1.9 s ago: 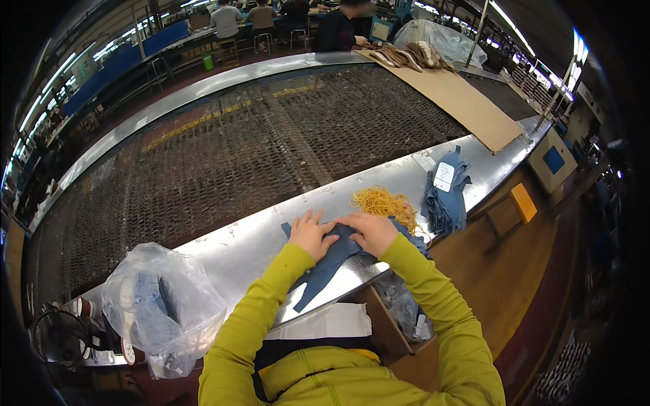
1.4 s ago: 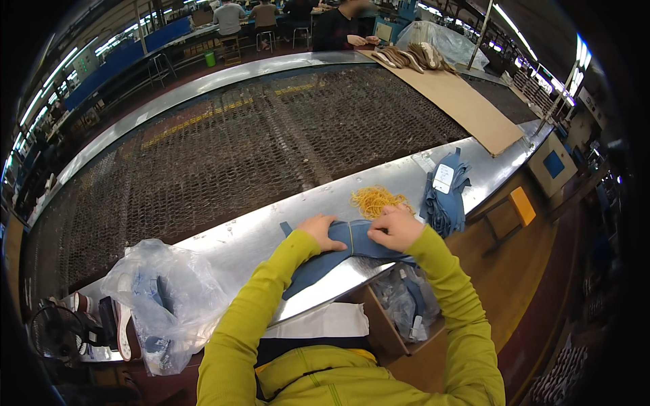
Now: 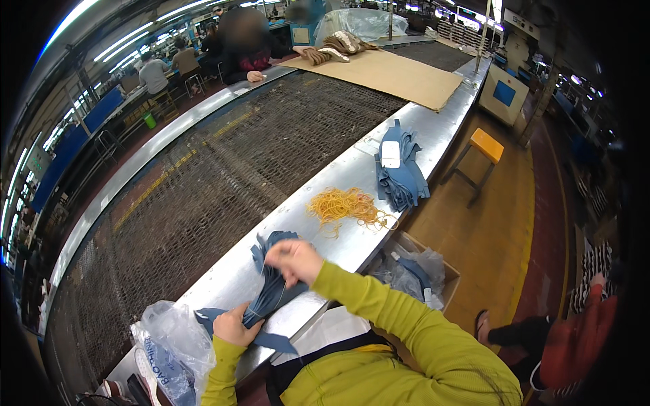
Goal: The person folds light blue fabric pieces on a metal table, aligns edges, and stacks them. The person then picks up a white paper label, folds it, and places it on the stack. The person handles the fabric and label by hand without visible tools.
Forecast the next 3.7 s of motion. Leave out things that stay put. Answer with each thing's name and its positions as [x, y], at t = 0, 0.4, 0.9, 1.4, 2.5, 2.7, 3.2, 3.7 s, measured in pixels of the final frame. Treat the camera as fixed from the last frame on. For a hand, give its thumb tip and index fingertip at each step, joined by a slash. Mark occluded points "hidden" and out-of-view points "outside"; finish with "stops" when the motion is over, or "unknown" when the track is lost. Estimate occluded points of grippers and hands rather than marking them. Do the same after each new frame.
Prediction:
stack of blue fabric pieces: [269, 289] [228, 288] [198, 299] [275, 301] [237, 264] [258, 274] [261, 281] [261, 281]
yellow rubber band: [268, 262] [339, 187] hidden hidden hidden hidden hidden hidden
curved blue fabric piece: hidden hidden hidden hidden hidden hidden [261, 257] [227, 285]
left hand: [261, 324]/[249, 306] [210, 333]/[201, 313] [196, 322]/[188, 301] [256, 332]/[251, 304] [195, 314]/[198, 269] [227, 317]/[208, 293] [200, 337]/[185, 323] [238, 312]/[245, 303]
right hand: [268, 257]/[267, 261] [338, 180]/[338, 181] [296, 284]/[283, 255] [296, 324]/[248, 287] [266, 259]/[260, 251] [287, 265]/[284, 252] [299, 221]/[306, 211] [259, 328]/[243, 318]

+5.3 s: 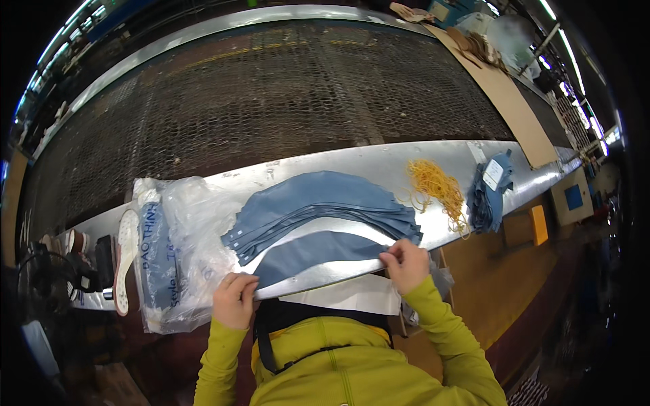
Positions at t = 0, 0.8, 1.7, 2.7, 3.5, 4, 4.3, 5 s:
curved blue fabric piece: [320, 247] [298, 257] hidden hidden hidden hidden hidden hidden
left hand: [256, 285]/[256, 280] [253, 237]/[242, 234] [247, 286]/[247, 285] [242, 288]/[239, 284] [257, 291]/[248, 278] [249, 251]/[237, 234] [259, 255]/[243, 239] [239, 242]/[232, 232]
right hand: [381, 259]/[391, 254] [285, 224]/[277, 211] [374, 231]/[373, 217] [406, 248]/[408, 238] [399, 253]/[400, 246] [261, 235]/[256, 227] [268, 236]/[264, 230] [260, 231]/[258, 226]

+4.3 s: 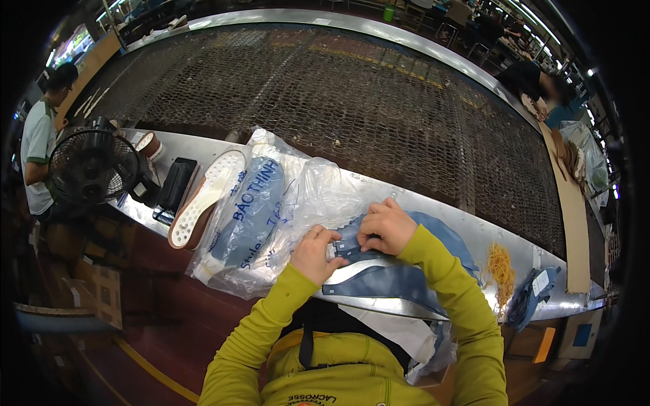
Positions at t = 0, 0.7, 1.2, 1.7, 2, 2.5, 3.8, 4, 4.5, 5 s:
stack of blue fabric pieces: [427, 233] [427, 233] [427, 233] [427, 233] [427, 233] [427, 233] [427, 233] [427, 233] [398, 228] [409, 232]
curved blue fabric piece: hidden hidden hidden hidden hidden hidden hidden [412, 256] [395, 251] [403, 276]
left hand: [344, 263]/[337, 242] [333, 243]/[331, 231] [336, 253]/[337, 243] [344, 245]/[343, 235] [351, 252]/[351, 237] [350, 246]/[352, 237] [348, 247]/[351, 239] [344, 258]/[348, 251] [325, 259]/[328, 250] [315, 279]/[316, 273]
right hand: [364, 252]/[364, 245] [360, 244]/[362, 239] [356, 247]/[352, 241] [371, 241]/[369, 238] [372, 240]/[370, 235] [373, 239]/[369, 238] [352, 258]/[347, 236] [368, 259]/[355, 237] [423, 249]/[421, 214] [426, 303]/[440, 265]

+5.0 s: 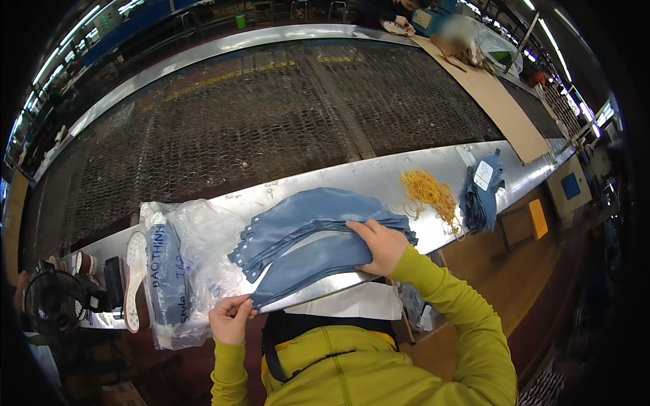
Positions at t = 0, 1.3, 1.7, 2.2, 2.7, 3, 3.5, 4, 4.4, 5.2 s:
left hand: [248, 301]/[247, 295] [259, 309]/[257, 303] [258, 310]/[257, 304] [258, 310]/[258, 304] [259, 313]/[255, 298] [266, 309]/[261, 294] [256, 266]/[242, 257] [251, 246]/[247, 239] [261, 239]/[257, 236] [253, 295]/[247, 291]
right hand: [364, 266]/[352, 225] [396, 271]/[395, 257] [397, 272]/[398, 261] [401, 274]/[404, 266] [404, 274]/[409, 262] [408, 269]/[411, 261] [304, 257]/[302, 251] [284, 234]/[282, 226] [281, 232]/[274, 218] [361, 239]/[349, 218]

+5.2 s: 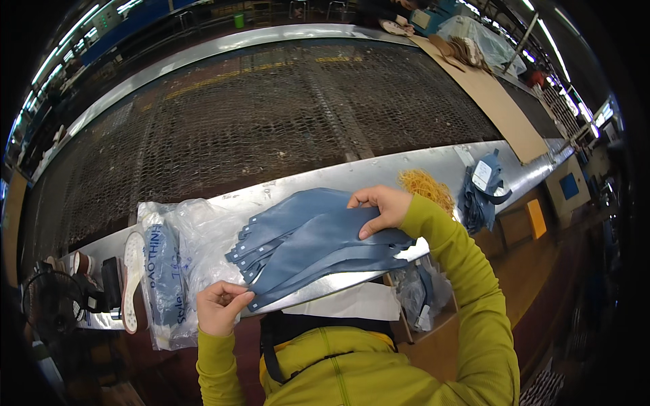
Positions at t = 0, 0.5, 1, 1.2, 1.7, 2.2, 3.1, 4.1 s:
curved blue fabric piece: [323, 235] [326, 258] [326, 259] [326, 258] [328, 256] [324, 259] [324, 259] hidden
curved blue fabric piece: hidden hidden hidden hidden hidden [311, 207] [323, 208] [326, 257]
left hand: [251, 296]/[244, 292] [251, 306]/[248, 300] [247, 306]/[245, 298] [245, 305]/[244, 298] [257, 309]/[252, 296] [250, 262]/[238, 249] [252, 253]/[246, 252] [262, 310]/[257, 297]
right hand: [359, 239]/[347, 218] [387, 255]/[381, 238] [401, 272]/[403, 271] [402, 269]/[403, 268] [398, 271]/[400, 260] [391, 215]/[396, 210] [395, 222]/[400, 220] [396, 274]/[397, 261]

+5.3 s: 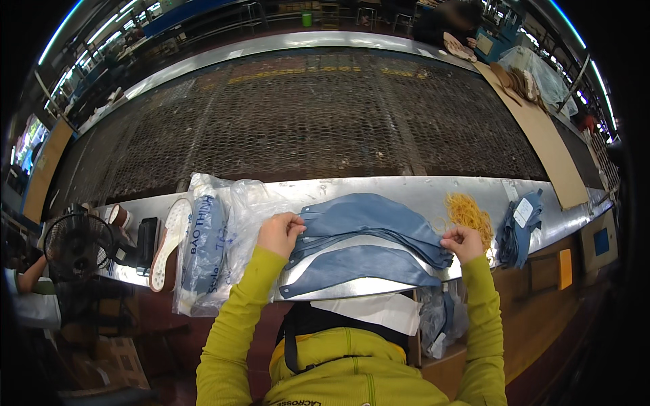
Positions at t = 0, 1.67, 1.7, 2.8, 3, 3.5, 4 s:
curved blue fabric piece: [366, 211] [375, 217] [375, 217] [371, 224] stops
left hand: [302, 227]/[299, 222] [288, 223]/[289, 220] [286, 225]/[288, 223] [282, 247]/[284, 243] stops
right hand: [440, 244]/[442, 239] [431, 250]/[434, 251] [432, 250]/[434, 251] [432, 244]/[433, 244] [426, 257]/[430, 250] [429, 242]/[433, 243] [431, 246]/[432, 242]

